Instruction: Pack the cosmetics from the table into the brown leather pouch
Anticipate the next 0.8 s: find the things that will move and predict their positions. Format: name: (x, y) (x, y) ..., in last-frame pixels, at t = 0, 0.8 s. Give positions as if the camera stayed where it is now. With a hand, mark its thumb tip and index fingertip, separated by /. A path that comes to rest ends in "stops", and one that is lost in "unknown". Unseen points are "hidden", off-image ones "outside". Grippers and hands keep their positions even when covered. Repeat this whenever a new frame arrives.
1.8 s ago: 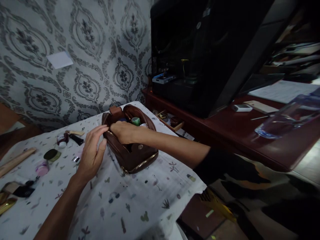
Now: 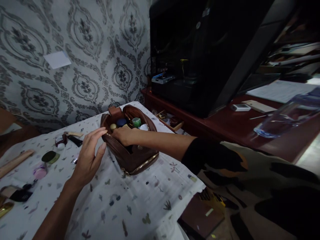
right hand: (116, 143)/(115, 143) (118, 135)/(115, 131)

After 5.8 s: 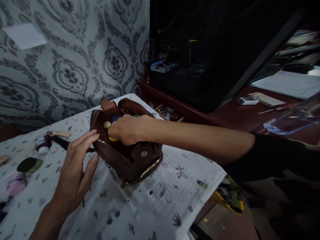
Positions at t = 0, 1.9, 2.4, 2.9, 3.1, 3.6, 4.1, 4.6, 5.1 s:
round dark green jar: (29, 165) (29, 165) (29, 165) (29, 165) (29, 165) (30, 168) (31, 170) (33, 176) (38, 193)
left hand: (96, 155)/(100, 134) (96, 155)/(100, 135) (96, 155)/(99, 134) (96, 156)/(99, 133) (97, 158)/(96, 133) (38, 160)/(23, 156) (22, 165)/(21, 167) (12, 171)/(25, 169) (22, 169)/(39, 172)

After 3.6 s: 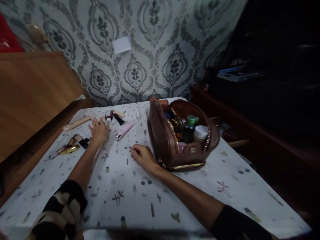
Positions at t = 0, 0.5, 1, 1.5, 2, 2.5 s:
round dark green jar: (104, 127) (103, 129) (104, 132) (105, 143) (123, 147) (132, 148)
left hand: (108, 125)/(101, 119) (101, 124)/(98, 125) (98, 124)/(100, 127) (103, 125)/(106, 132) (119, 138)/(122, 142) (127, 136)/(130, 136)
right hand: (130, 151)/(130, 155) (129, 154)/(130, 159) (129, 154)/(130, 159) (129, 153)/(129, 159) (130, 149)/(129, 143) (129, 155)/(131, 145)

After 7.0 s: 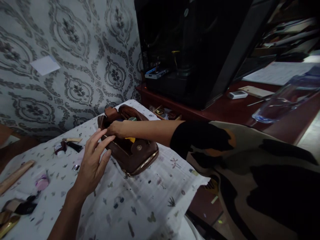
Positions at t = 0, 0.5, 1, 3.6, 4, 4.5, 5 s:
left hand: (109, 150)/(115, 137) (109, 150)/(115, 137) (109, 150)/(115, 137) (109, 151)/(115, 137) (109, 150)/(115, 137) (109, 151)/(114, 136) (106, 157)/(102, 138)

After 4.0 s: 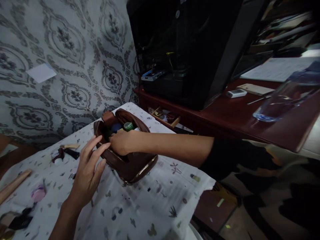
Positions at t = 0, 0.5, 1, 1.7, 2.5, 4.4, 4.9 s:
dark red bottle with white cap: (58, 155) (58, 155) (58, 155) (58, 155) (57, 157) (62, 178) (65, 180)
left hand: (104, 159)/(110, 144) (104, 159)/(108, 143) (101, 165)/(97, 145) (67, 167)/(65, 160) (60, 163)/(55, 161) (66, 180)/(61, 176) (71, 179)/(61, 175)
right hand: (114, 149)/(112, 150) (116, 146)/(116, 150) (92, 189)/(89, 186) (91, 189)/(87, 176) (94, 192)/(90, 186) (91, 196)/(92, 187) (93, 194)/(94, 188)

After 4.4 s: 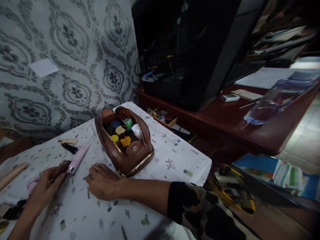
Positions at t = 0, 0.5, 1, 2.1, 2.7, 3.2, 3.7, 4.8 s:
dark red bottle with white cap: (60, 171) (64, 171) hidden (89, 169) (93, 164) (91, 165) (89, 167) (72, 155)
brown leather pouch: (126, 142) (126, 142) (126, 142) (126, 142) (126, 142) (126, 142) (126, 142) (125, 135)
right hand: (88, 188)/(90, 180) (90, 186)/(91, 181) (90, 186)/(89, 179) (82, 192)/(91, 156) (86, 181)/(93, 155) unknown

